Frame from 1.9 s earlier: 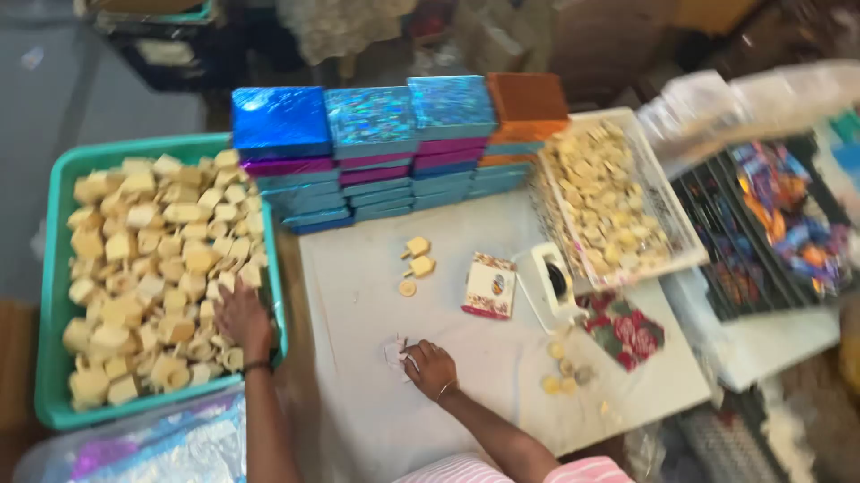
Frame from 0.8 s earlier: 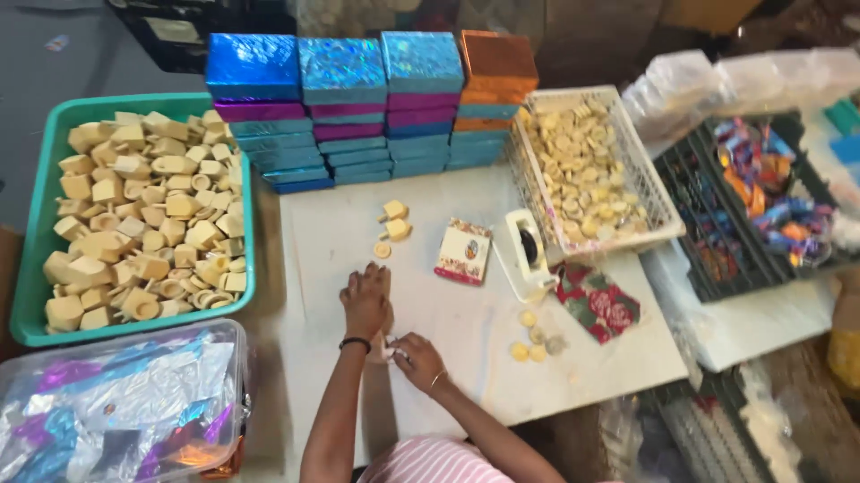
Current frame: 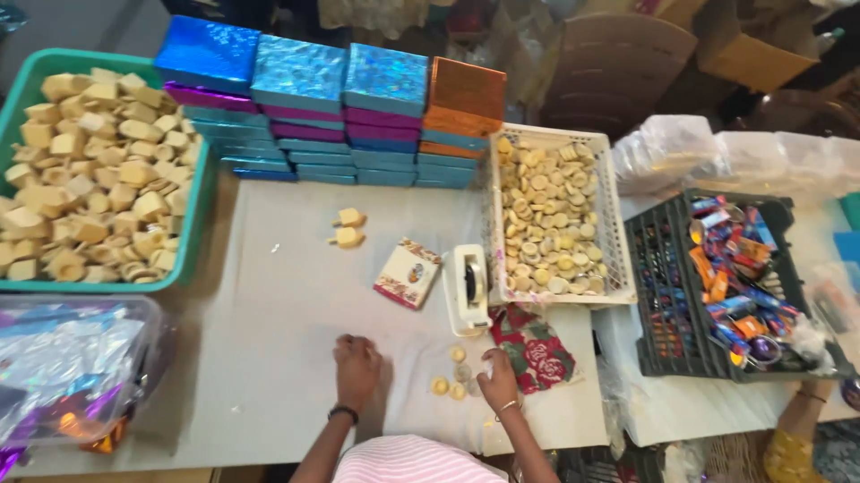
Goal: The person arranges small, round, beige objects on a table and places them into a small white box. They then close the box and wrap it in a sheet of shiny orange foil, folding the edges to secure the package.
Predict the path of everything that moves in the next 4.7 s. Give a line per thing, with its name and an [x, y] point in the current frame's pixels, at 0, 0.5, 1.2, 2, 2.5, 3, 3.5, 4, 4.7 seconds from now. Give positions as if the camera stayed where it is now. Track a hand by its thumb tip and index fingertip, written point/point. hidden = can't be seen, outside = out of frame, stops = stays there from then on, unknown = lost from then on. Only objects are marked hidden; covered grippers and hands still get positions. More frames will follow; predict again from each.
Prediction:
small pale pink cloth: hidden hidden hidden [478, 326] [481, 316] [459, 312] [477, 291] [425, 334] hidden
small bunch of wooden discs: [454, 377] [480, 385] [570, 345] [513, 374] [602, 281] [560, 200] hidden hidden hidden
left hand: [375, 354]/[369, 344] [463, 406]/[470, 358] [541, 346]/[550, 324] [489, 323]/[486, 312] [492, 315]/[491, 302] [471, 317]/[471, 309] [492, 293]/[475, 278] [423, 339]/[416, 311] [485, 297]/[477, 273]
right hand: [478, 374]/[487, 359] [465, 412]/[473, 359] [537, 352]/[549, 338] [489, 388]/[495, 368] [564, 284]/[581, 277] [542, 212]/[545, 197] [540, 263]/[543, 248] [545, 180]/[558, 155] [534, 276]/[524, 239]

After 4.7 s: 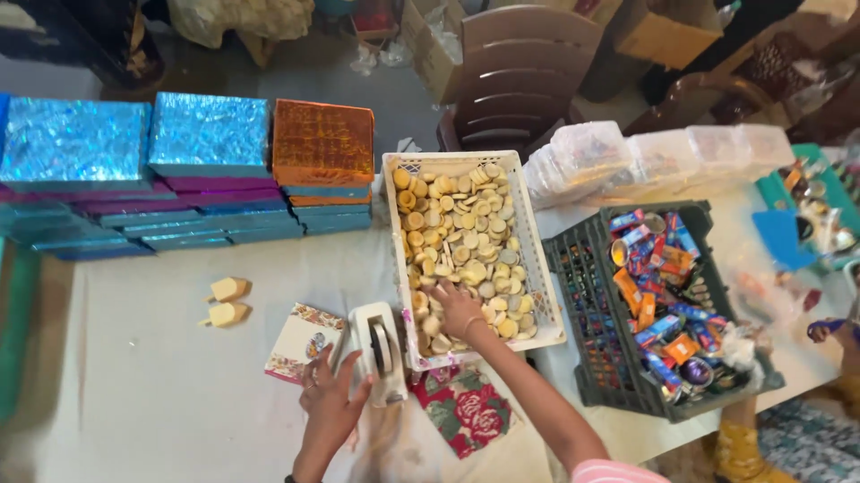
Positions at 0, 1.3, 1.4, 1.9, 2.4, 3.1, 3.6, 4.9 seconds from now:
handful of wooden discs: hidden [439, 285] [402, 314] [242, 405] [235, 420] [267, 412] [298, 415] hidden
left hand: [372, 386]/[361, 357] [249, 401]/[257, 383] [232, 404]/[245, 383] [169, 403]/[198, 372] [159, 437]/[178, 410] [164, 437]/[165, 418] outside [141, 432]/[123, 410]
right hand: [439, 327]/[424, 286] [446, 269]/[445, 267] [417, 293]/[408, 288] [275, 391]/[258, 364] [279, 404]/[266, 385] [285, 394]/[272, 378] [314, 400]/[300, 385] [266, 414]/[249, 393]

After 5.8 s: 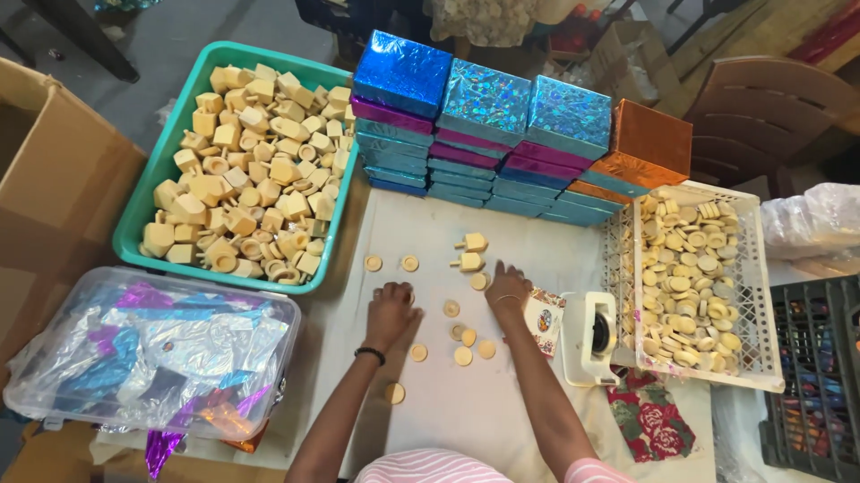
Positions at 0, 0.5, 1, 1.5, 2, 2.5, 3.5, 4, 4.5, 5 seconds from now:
round wooden disc: hidden hidden hidden hidden hidden hidden [488, 349] [490, 347] [454, 284] [438, 263]
round wooden disc: [395, 393] [395, 393] [395, 393] [395, 393] [395, 393] [395, 393] [407, 321] [413, 283] [400, 341] [387, 288]
left hand: [414, 305]/[408, 285] [364, 291]/[359, 285] [419, 348]/[415, 329] [413, 313]/[415, 303] [425, 248]/[424, 235] [468, 359]/[471, 337] [411, 414]/[416, 375] [409, 287]/[412, 274] [393, 334]/[396, 330] [383, 219]/[382, 199]
right hand: [495, 283]/[500, 259] [435, 292]/[426, 274] [456, 313]/[458, 294] [434, 264]/[435, 245] [465, 337]/[474, 319] [425, 232]/[428, 215] [442, 261]/[446, 228] [488, 361]/[483, 340] [466, 292]/[463, 280] [473, 351]/[466, 347]

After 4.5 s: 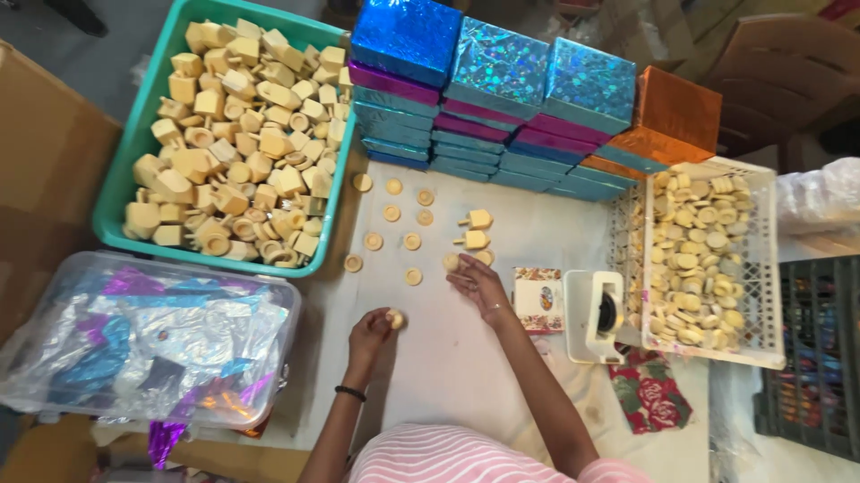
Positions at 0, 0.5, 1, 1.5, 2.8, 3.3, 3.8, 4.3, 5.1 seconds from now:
floral cream box lid: [537, 299] [537, 299] [537, 299] [537, 299] [537, 299] [537, 299] [532, 291] [548, 260] [471, 317]
round wooden disc: [451, 262] [433, 240] stops
round wooden disc: [395, 319] [379, 268] stops
round wooden disc: [361, 181] [363, 167] [387, 186] [400, 206] stops
left hand: [388, 313]/[390, 308] [375, 191]/[373, 169] [377, 191]/[375, 172] [478, 322]/[481, 301] [426, 367]/[419, 343] [433, 361]/[424, 335] [554, 294]/[521, 257] [571, 266]/[552, 223] [437, 294]/[430, 278]
right hand: [463, 269]/[460, 256] [470, 328]/[463, 323] [474, 336]/[463, 332] [471, 341]/[463, 332] [513, 364]/[525, 340] [515, 362]/[528, 337] [517, 362]/[531, 338] [523, 366]/[539, 341] [523, 367]/[535, 342]

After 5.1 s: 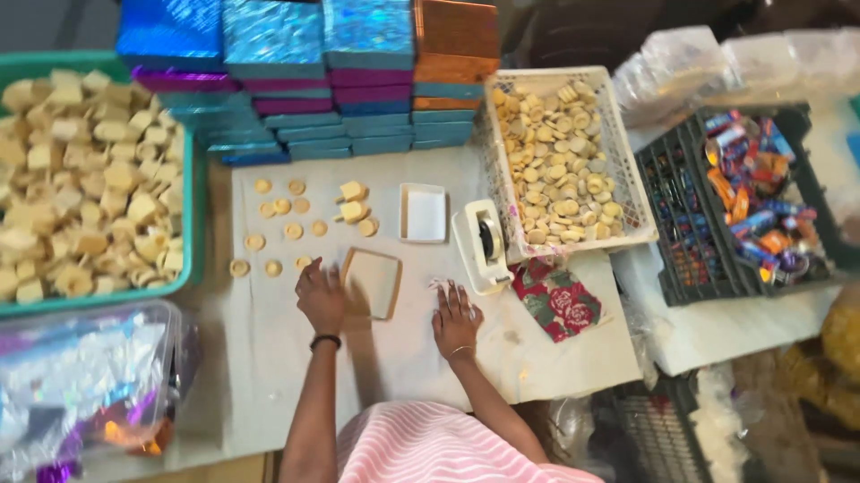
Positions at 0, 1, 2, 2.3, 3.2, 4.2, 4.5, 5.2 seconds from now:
small pale pink cloth: [441, 286] [349, 264] [342, 286] [338, 290] [347, 284] [389, 266] [394, 287] [403, 300]
floral cream box lid: [370, 283] [354, 269] [350, 264] [354, 271] [367, 279] [367, 277] [372, 278] [397, 273]
left hand: [332, 272]/[322, 260] [352, 315]/[317, 279] [356, 314]/[312, 278] [354, 321]/[312, 282] [350, 318]/[325, 284] [367, 319]/[331, 284] [375, 316]/[327, 285] [382, 318]/[336, 283]
right hand: [437, 314]/[441, 288] [331, 300]/[346, 263] [347, 290]/[334, 269] [347, 305]/[333, 298] [337, 319]/[335, 289] [357, 295]/[376, 262] [362, 326]/[383, 289] [409, 293]/[409, 290]

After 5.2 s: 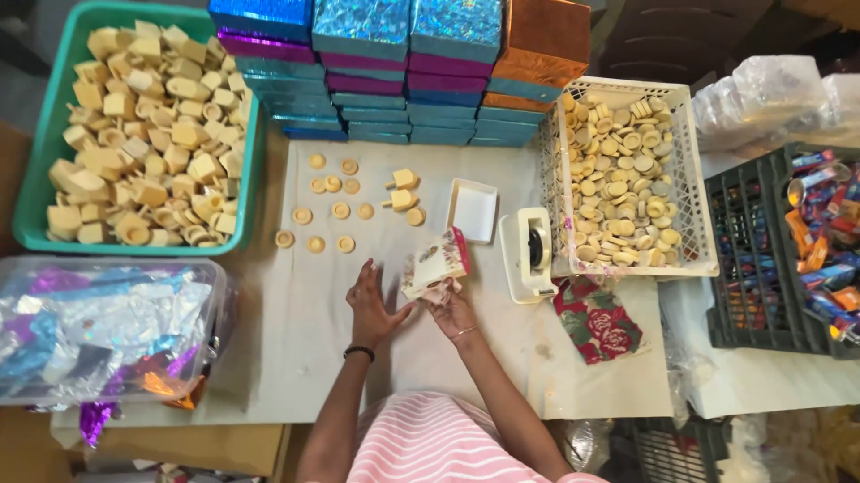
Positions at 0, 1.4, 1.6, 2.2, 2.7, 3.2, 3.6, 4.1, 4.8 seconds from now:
small pale pink cloth: [437, 293] [396, 267] [394, 271] [422, 233] [436, 255] [406, 287] [481, 281] [479, 291] [485, 289]
floral cream box lid: [435, 264] [424, 261] [423, 262] [415, 269] [417, 266] [426, 267] [353, 283] [284, 306] [284, 306]
white box tray: [472, 211] [472, 211] [472, 211] [472, 211] [472, 211] [472, 211] [472, 211] [472, 211] [474, 240]
left hand: [414, 307]/[375, 265] [400, 299]/[374, 258] [412, 303]/[373, 260] [420, 307]/[374, 259] [409, 296]/[378, 259] [415, 303]/[385, 257] [371, 326]/[319, 300] [354, 324]/[334, 307] [473, 273]/[473, 266]
right hand: [444, 287]/[444, 283] [395, 306]/[391, 270] [391, 297]/[382, 265] [417, 257]/[410, 238] [408, 283]/[425, 253] [419, 315]/[404, 307] [489, 300]/[478, 289] [483, 311]/[473, 297] [489, 310]/[479, 294]

